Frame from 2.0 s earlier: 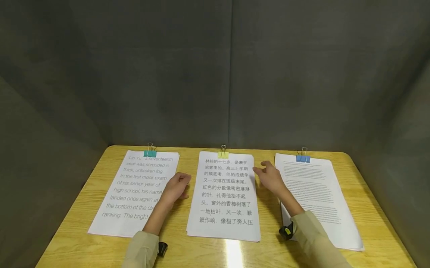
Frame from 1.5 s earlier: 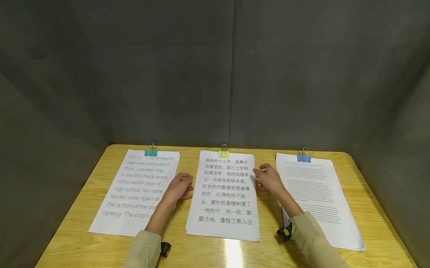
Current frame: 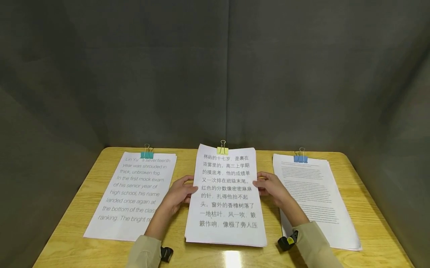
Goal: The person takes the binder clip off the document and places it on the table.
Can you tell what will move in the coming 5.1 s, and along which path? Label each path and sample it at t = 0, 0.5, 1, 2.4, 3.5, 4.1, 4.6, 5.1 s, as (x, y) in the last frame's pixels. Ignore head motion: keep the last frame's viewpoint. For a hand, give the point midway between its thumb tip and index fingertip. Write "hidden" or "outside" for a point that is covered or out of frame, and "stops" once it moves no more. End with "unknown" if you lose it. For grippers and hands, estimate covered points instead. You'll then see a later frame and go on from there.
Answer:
paper stack with Chinese text: (226, 194) (223, 194) (222, 197) (227, 202) (227, 204) (225, 202) (215, 200) (211, 194)
yellow binder clip: (223, 150) (222, 149) (224, 149) (231, 155) (233, 157) (237, 149) (251, 151) (256, 162)
left hand: (201, 181) (199, 180) (198, 182) (201, 187) (200, 188) (199, 187) (191, 185) (186, 181)
right hand: (251, 178) (255, 167) (261, 153) (236, 144) (233, 149) (239, 140) (252, 141) (256, 152)

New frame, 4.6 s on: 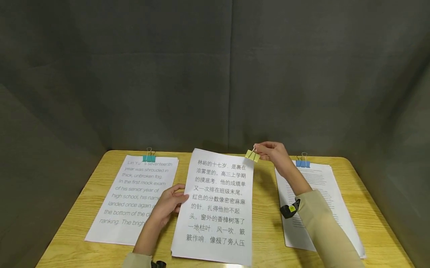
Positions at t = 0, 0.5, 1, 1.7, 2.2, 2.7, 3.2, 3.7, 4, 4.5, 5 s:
paper stack with Chinese text: (217, 204) (212, 198) (212, 198) (213, 200) (213, 201) (214, 201) (213, 198) stops
yellow binder clip: (253, 155) (258, 166) (264, 184) (262, 202) (260, 204) stops
left hand: (193, 189) (188, 184) (188, 184) (189, 183) (190, 186) (191, 185) (191, 182) (192, 183) (191, 182) (191, 181) (187, 178)
right hand: (254, 145) (258, 156) (262, 171) (259, 188) (258, 190) (258, 192) (258, 192) (258, 192) (258, 192) (258, 192) (265, 190)

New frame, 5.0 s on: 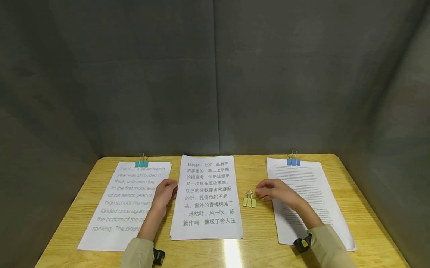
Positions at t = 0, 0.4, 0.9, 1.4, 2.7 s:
left hand: (180, 180) (188, 176) (211, 176) (243, 183) (276, 201)
right hand: (254, 187) (264, 186) (283, 183) (301, 188) (334, 192)

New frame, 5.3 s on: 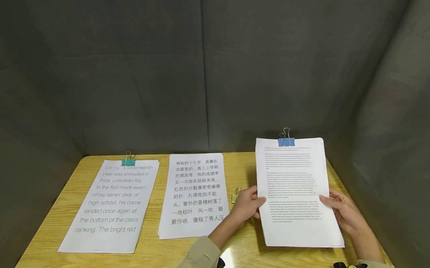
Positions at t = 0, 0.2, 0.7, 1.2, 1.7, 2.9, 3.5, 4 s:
paper stack with small dense print: (295, 191) (294, 192) (292, 190) (291, 191) (288, 191) (284, 194) stops
blue binder clip: (286, 141) (277, 148) (283, 142) stops
left hand: (265, 192) (265, 193) (261, 191) (260, 190) (257, 190) (253, 192) stops
right hand: (313, 190) (313, 190) (314, 189) (312, 192) (309, 193) (314, 170) (309, 138) (285, 129)

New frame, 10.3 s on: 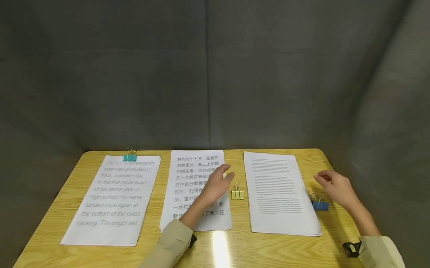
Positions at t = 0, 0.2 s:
left hand: (232, 166) (211, 161)
right hand: (310, 173) (296, 166)

